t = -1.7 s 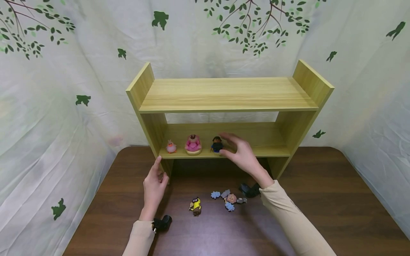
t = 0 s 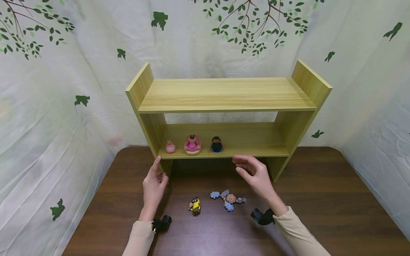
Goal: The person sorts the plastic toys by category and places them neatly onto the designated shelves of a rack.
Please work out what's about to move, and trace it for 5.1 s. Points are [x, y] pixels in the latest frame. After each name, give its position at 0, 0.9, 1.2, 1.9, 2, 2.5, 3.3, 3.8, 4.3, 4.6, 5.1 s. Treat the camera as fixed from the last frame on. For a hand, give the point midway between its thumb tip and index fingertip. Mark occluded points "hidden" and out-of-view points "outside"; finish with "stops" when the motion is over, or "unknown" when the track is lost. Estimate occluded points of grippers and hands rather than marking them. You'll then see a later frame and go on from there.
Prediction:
small pale pink sheep figurine: [231, 199] [231, 199] hidden hidden hidden [231, 199] [230, 199] [230, 197] [230, 194] stops
right hand: [230, 163] [219, 181] [215, 186] [218, 193] [219, 193] [221, 194] [222, 198] [221, 194] [222, 191] stops

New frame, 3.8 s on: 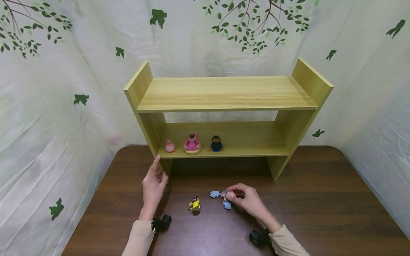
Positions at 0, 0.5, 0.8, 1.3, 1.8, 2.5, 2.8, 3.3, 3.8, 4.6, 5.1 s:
small pale pink sheep figurine: [230, 196] [230, 193] [229, 192] [229, 191] [229, 190] [231, 187] [233, 184] [234, 179] [235, 172] [237, 161] [239, 156]
right hand: [221, 194] [222, 191] [222, 189] [222, 188] [221, 187] [225, 184] [226, 181] [228, 176] [229, 168] [232, 157] [233, 151]

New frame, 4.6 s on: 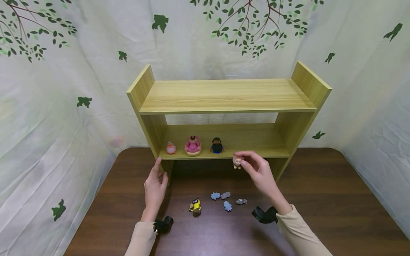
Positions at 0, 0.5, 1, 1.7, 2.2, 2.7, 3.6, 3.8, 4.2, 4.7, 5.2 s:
small pale pink sheep figurine: [238, 162] [239, 157] [238, 150] [239, 147] stops
right hand: [232, 158] [234, 153] [233, 148] [233, 142] [233, 142] [232, 142] [243, 144] [245, 147] [245, 153] [241, 163] [233, 177]

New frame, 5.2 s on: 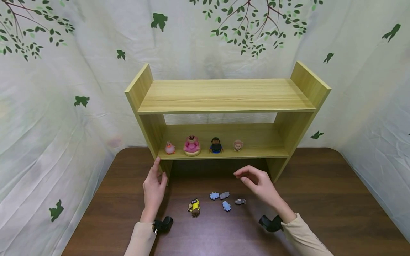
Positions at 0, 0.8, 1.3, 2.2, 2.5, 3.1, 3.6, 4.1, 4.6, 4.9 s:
small light blue figurine: [226, 206] [226, 206] [226, 206] [226, 207] [227, 207] [227, 208] [225, 202] [227, 196] [228, 192] [231, 188]
right hand: [232, 176] [223, 189] [221, 200] [219, 206] [218, 207] [219, 209] [217, 201] [218, 195] [220, 192] [222, 189]

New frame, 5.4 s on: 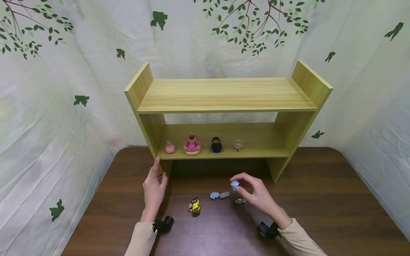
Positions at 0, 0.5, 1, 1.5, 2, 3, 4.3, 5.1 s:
small light blue figurine: [234, 184] [239, 178] [245, 173] [248, 169] [254, 163] [260, 154] [264, 147] [264, 146]
right hand: [227, 185] [232, 179] [238, 173] [241, 168] [247, 162] [254, 153] [259, 145] [257, 145]

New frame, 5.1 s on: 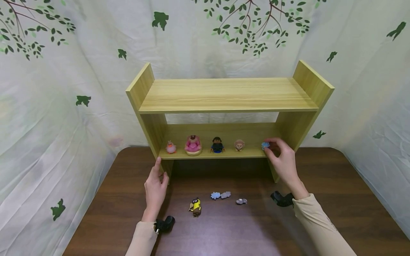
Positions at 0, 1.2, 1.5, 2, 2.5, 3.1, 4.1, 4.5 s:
right hand: [258, 145] [263, 143] [262, 145] [253, 152] [245, 159] [240, 164] [218, 181] [210, 187]

